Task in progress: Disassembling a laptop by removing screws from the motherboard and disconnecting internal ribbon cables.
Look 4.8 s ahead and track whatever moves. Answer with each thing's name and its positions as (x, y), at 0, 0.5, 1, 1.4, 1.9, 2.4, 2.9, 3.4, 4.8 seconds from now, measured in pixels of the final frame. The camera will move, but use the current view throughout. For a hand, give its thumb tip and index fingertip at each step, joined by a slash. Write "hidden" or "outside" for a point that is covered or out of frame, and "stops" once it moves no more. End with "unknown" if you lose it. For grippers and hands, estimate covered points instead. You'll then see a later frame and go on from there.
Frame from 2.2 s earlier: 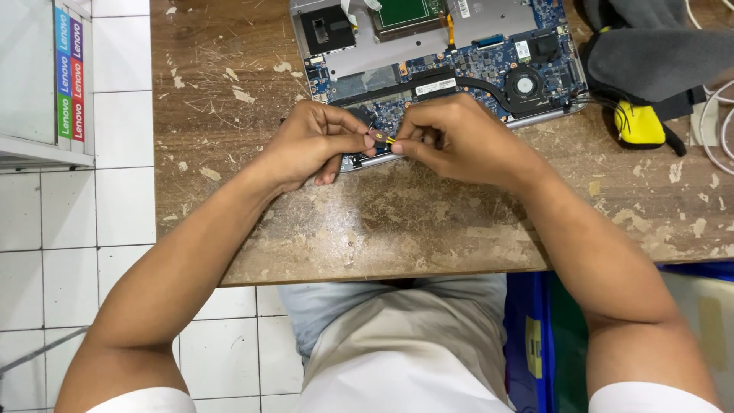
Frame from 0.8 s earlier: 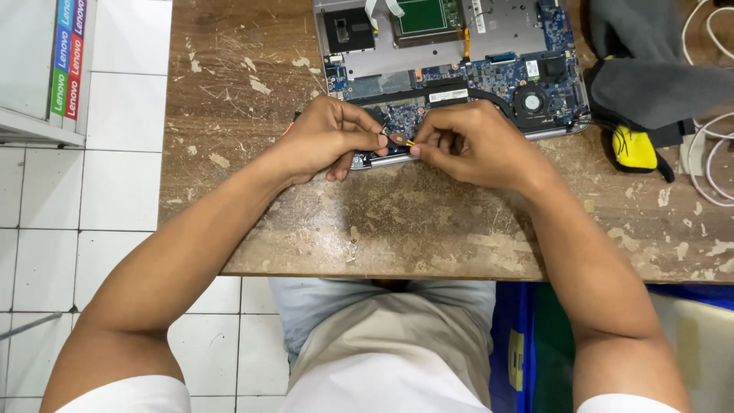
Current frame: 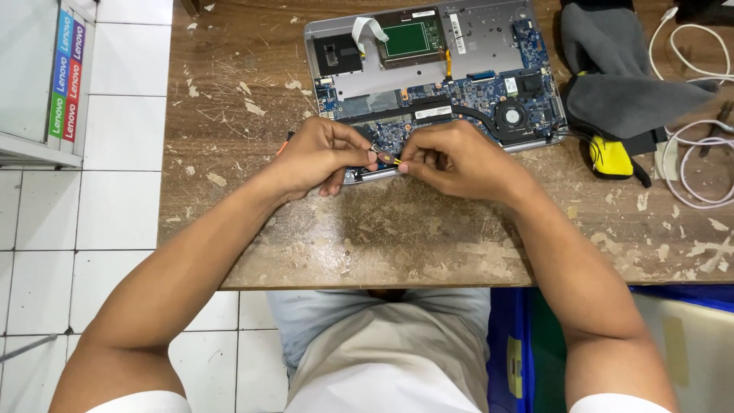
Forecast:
small yellow-handled brush: (397, 162) (391, 156) (389, 154) (389, 154) (396, 162) (393, 158) (385, 151) (390, 158) (394, 156)
right hand: (405, 171)/(404, 171) (400, 162)/(400, 166) (396, 165)/(397, 167) (397, 165)/(399, 168) (404, 172)/(407, 174) (398, 164)/(402, 168) (393, 160)/(395, 164) (398, 167)/(400, 171) (400, 166)/(404, 168)

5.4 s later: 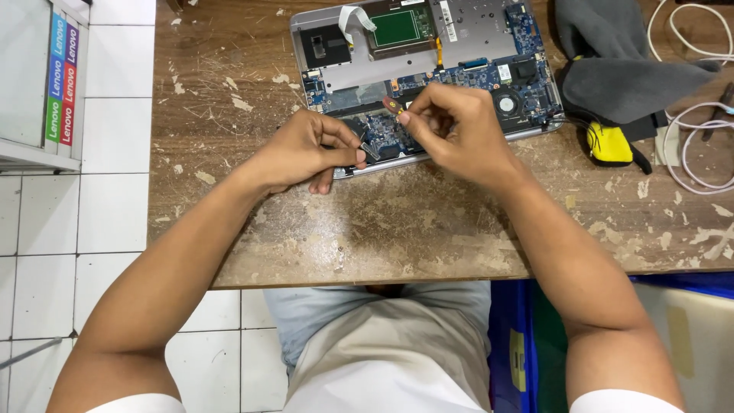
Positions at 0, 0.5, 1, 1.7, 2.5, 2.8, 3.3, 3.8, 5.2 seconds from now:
small yellow-handled brush: (400, 112) (400, 118) (391, 154) (398, 130) (398, 133) (403, 130) (402, 131) (408, 135) (410, 130)
left hand: (356, 158)/(360, 157) (360, 160)/(361, 148) (364, 155)/(370, 116) (368, 156)/(375, 119) (356, 165)/(376, 121) (348, 162)/(374, 122) (362, 167)/(370, 107) (365, 163)/(370, 99) (371, 158)/(369, 108)
right hand: (402, 121)/(406, 127) (403, 128)/(406, 133) (383, 157)/(384, 160) (385, 131)/(390, 133) (384, 131)/(388, 135) (389, 127)/(394, 131) (387, 128)/(393, 130) (373, 151)/(371, 142) (373, 150)/(371, 147)

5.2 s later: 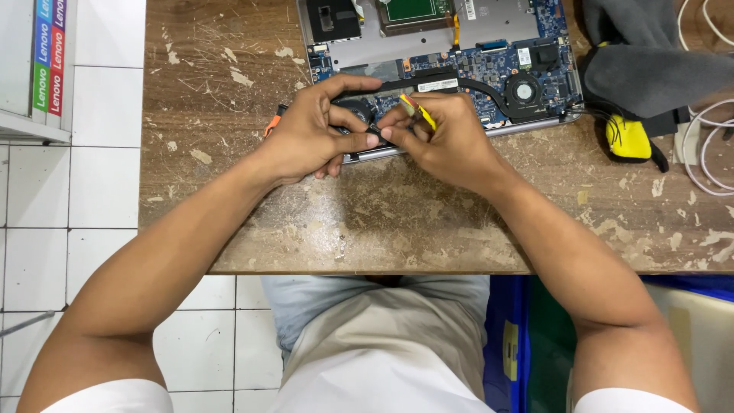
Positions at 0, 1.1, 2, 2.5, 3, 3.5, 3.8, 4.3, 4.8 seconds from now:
small yellow-handled brush: (423, 114) (407, 110) (403, 118) (403, 120) (409, 133) (403, 132) (407, 125) (404, 127) (406, 134)
right hand: (382, 133)/(380, 129) (413, 113)/(416, 120) (394, 120)/(397, 117) (394, 122)/(399, 121) (399, 136)/(402, 136) (396, 135)/(403, 134) (400, 127)/(406, 131) (392, 125)/(400, 130) (399, 133)/(406, 139)

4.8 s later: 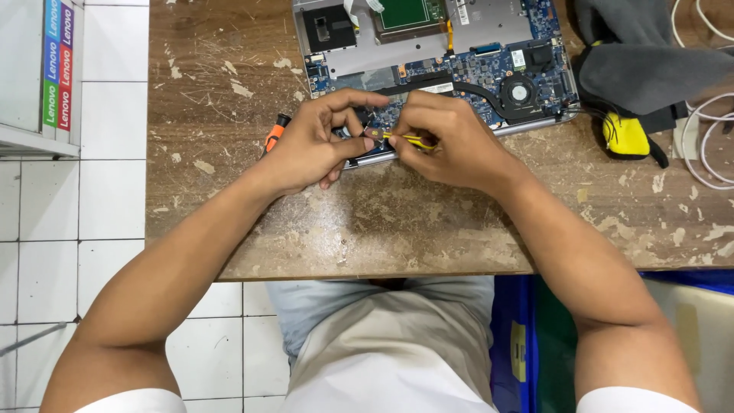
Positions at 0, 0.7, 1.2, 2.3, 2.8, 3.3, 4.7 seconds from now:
small yellow-handled brush: (403, 139) (411, 138) (409, 144) (439, 93) (431, 101) (431, 103) (411, 128)
left hand: (370, 143)/(385, 103) (370, 143)/(385, 103) (370, 141)/(384, 103) (362, 135)/(374, 93) (383, 129)/(360, 111) (361, 121)/(365, 103) (357, 140)/(366, 110)
right hand: (395, 138)/(403, 144) (400, 140)/(413, 142) (396, 146)/(405, 148) (428, 87)/(439, 100) (415, 96)/(428, 104) (417, 100)/(426, 104) (403, 129)/(404, 125)

